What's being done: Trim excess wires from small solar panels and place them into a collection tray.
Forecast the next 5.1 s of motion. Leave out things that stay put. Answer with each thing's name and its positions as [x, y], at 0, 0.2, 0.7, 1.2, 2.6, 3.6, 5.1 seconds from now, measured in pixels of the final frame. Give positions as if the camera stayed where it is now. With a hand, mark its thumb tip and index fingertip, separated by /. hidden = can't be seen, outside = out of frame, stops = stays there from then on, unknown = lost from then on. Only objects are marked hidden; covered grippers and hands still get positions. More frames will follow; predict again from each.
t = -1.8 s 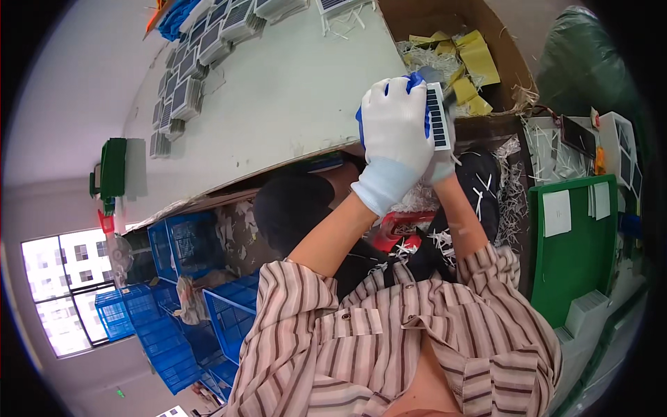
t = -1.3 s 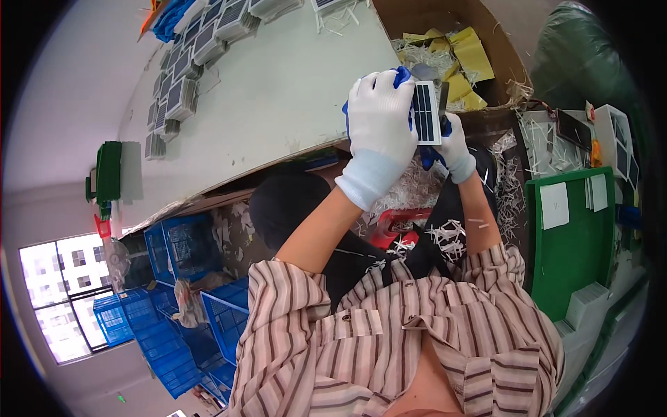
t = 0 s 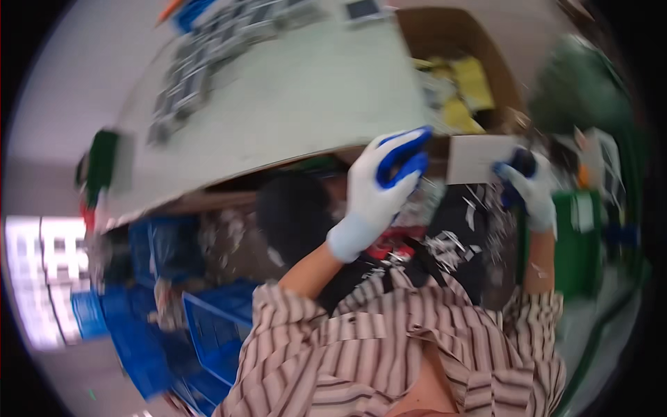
utility knife with black handle: [520, 167] [528, 185] [572, 242] [568, 217] [536, 189] [489, 198] [471, 204]
small white-backed solar panel: [484, 160] [490, 202] [549, 238] [548, 224] hidden hidden hidden
stack of white-backed solar panels: [551, 223] [551, 223] [551, 223] [551, 223] [540, 230] [560, 327] [559, 325]
left hand: [426, 166]/[425, 134] [466, 213]/[471, 185] [425, 195]/[423, 160] [458, 223]/[469, 194] [524, 219]/[519, 219] [477, 235]/[476, 235] [458, 243]/[459, 241]
right hand: [504, 170]/[504, 162] [508, 208]/[511, 212] [557, 246]/[560, 253] [552, 216]/[555, 213] [539, 230]/[539, 223] [545, 323]/[573, 324] [544, 320]/[568, 319]

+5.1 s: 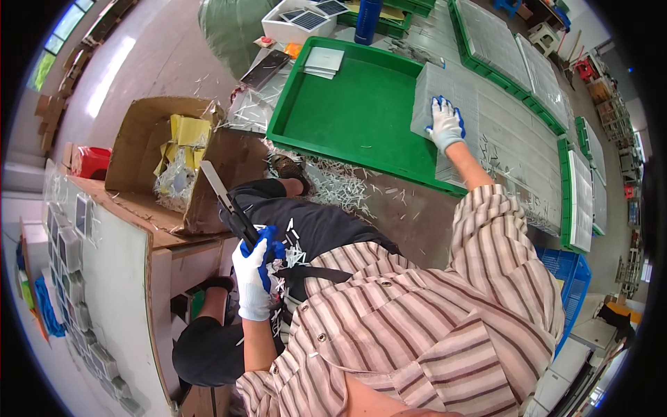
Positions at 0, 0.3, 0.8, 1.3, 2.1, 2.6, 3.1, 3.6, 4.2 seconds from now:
utility knife with black handle: [233, 212] [225, 219] [232, 214] [98, 278] [99, 343] [103, 341] [111, 332] [116, 266] [156, 220]
stack of white-backed solar panels: [438, 113] [427, 101] hidden hidden hidden hidden hidden hidden hidden
stack of small solar panels: hidden hidden [75, 341] [75, 341] [107, 366] [109, 363] [123, 352] [116, 336] [111, 342]
left hand: [264, 238]/[269, 232] [258, 244]/[264, 237] [258, 268]/[241, 261] [132, 371]/[125, 374] [133, 369]/[125, 371] [136, 371]/[127, 369] [130, 379]/[126, 373] [119, 332]/[100, 337] [133, 304]/[107, 304]
right hand: [427, 130]/[436, 99] [415, 125]/[427, 89] [235, 244]/[234, 248] [110, 296]/[113, 295] [106, 345]/[106, 345] [112, 347]/[112, 348] [121, 343]/[124, 343] [111, 278]/[127, 276] [156, 225]/[160, 227]

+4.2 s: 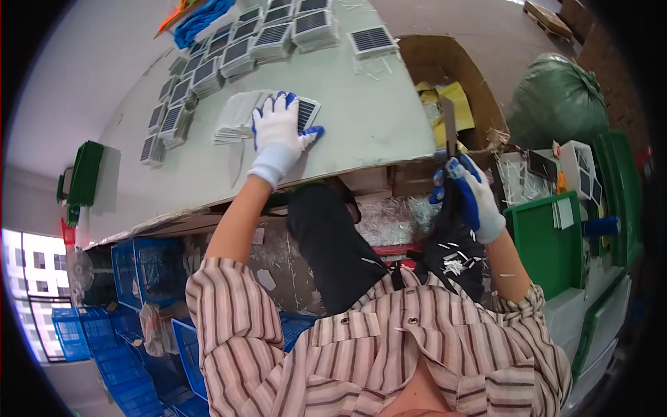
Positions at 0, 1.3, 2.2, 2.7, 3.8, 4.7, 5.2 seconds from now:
utility knife with black handle: [451, 156] [453, 166] [441, 172] hidden [438, 182] [417, 213] [429, 108]
stack of small solar panels: [255, 118] [275, 110] stops
small white-backed solar panel: [297, 113] [416, 139] [424, 142] [427, 140] [423, 153] [424, 145] [433, 149]
left hand: [313, 132]/[292, 98] [414, 140]/[413, 114] [420, 137]/[422, 114] [427, 138]/[429, 117] [415, 156]/[432, 133] [422, 139]/[421, 119] [426, 141]/[424, 116]
right hand: [453, 162]/[440, 158] [443, 165]/[439, 162] [418, 185]/[426, 174] [409, 135]/[412, 126] [421, 193]/[422, 191] [409, 213]/[412, 201] [430, 139]/[413, 132]

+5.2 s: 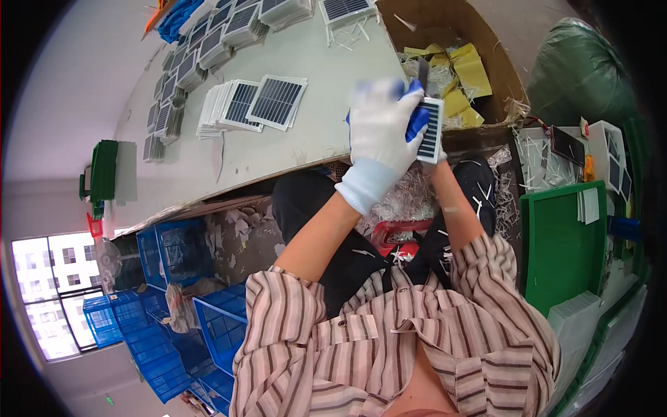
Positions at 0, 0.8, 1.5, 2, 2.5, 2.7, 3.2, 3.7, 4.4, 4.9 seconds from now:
utility knife with black handle: [423, 75] [432, 168] [434, 76] [405, 210] [439, 157] [452, 134] [566, 187] [560, 195] [446, 159] [431, 87]
small white-backed solar panel: [419, 128] [411, 133] [419, 126] [407, 132] [408, 125] [408, 131] [537, 187] [541, 214] stops
small white-backed solar panel: [277, 101] [277, 101] [277, 101] [277, 101] [277, 101] [277, 101] [276, 111] [409, 116] [414, 124] [408, 128]
left hand: [410, 118]/[404, 89] [405, 120]/[410, 96] [418, 128]/[416, 96] [403, 120]/[408, 96] [408, 128]/[411, 98] [409, 123]/[408, 91] [283, 99]/[273, 76] [401, 136]/[405, 104] [404, 118]/[406, 92] [402, 122]/[404, 91]
right hand: [426, 111]/[407, 103] [408, 184]/[408, 180] [428, 104]/[410, 98] [396, 207]/[400, 196] [412, 114]/[412, 97] [434, 131]/[444, 106] [550, 191]/[550, 193] [547, 198]/[551, 199] [414, 171]/[421, 155] [417, 122]/[411, 113]

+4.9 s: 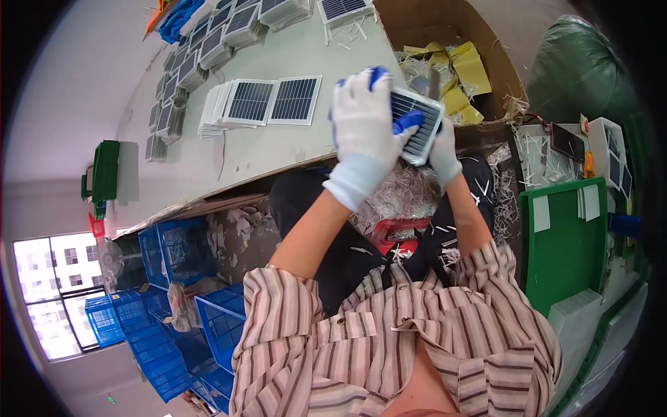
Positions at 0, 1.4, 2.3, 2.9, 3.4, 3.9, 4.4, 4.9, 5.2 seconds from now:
utility knife with black handle: [435, 85] [429, 189] [418, 190] [427, 93] [562, 178] [564, 198] [425, 178] [434, 144] [439, 126]
small white-backed solar panel: [410, 125] [418, 125] [412, 130] [405, 125] [524, 170] [545, 216] stops
small white-backed solar panel: [295, 100] [295, 100] [295, 100] [295, 100] [332, 99] [387, 108] [423, 120] [427, 122] [413, 119]
left hand: [405, 120]/[407, 89] [410, 120]/[416, 97] [400, 115]/[406, 96] [406, 117]/[413, 96] [352, 112]/[348, 88] [386, 113]/[374, 79] [410, 110]/[417, 88] [420, 117]/[422, 89] [398, 113]/[397, 86]
right hand: [420, 120]/[415, 111] [413, 190]/[416, 178] [406, 192]/[410, 187] [418, 112]/[425, 99] [542, 184]/[542, 181] [552, 202]/[557, 202] [412, 184]/[410, 175] [410, 109]/[411, 92] [417, 142]/[414, 137]

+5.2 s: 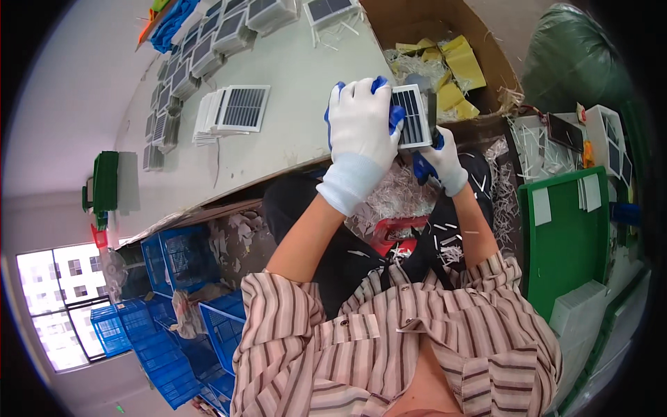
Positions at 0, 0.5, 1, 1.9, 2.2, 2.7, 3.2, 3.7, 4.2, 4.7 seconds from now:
utility knife with black handle: [432, 123] [431, 156] [431, 134] [413, 76] [429, 126] [430, 109] [441, 124] [565, 186] [563, 197] [453, 141]
small white-backed solar panel: [404, 117] [409, 118] [400, 117] [404, 121] [401, 119] [409, 113] [406, 116] [532, 177] [547, 209] [547, 209]
small white-backed solar panel: [244, 107] [244, 107] [244, 107] [244, 107] [244, 107] [244, 107] [244, 107] [326, 101] [319, 100] [413, 118]
left hand: [389, 112]/[387, 84] [403, 108]/[402, 85] [390, 117]/[382, 89] [391, 111]/[391, 84] [394, 117]/[391, 90] [395, 113]/[394, 87] [406, 111]/[403, 88] [332, 116]/[322, 85] [291, 109]/[293, 84] [403, 122]/[402, 92]
right hand: [411, 140]/[408, 135] [403, 156]/[415, 138] [408, 138]/[407, 129] [410, 100]/[399, 104] [406, 150]/[406, 146] [396, 118]/[407, 107] [432, 131]/[428, 106] [548, 185]/[548, 186] [554, 203]/[560, 202] [426, 152]/[435, 148]

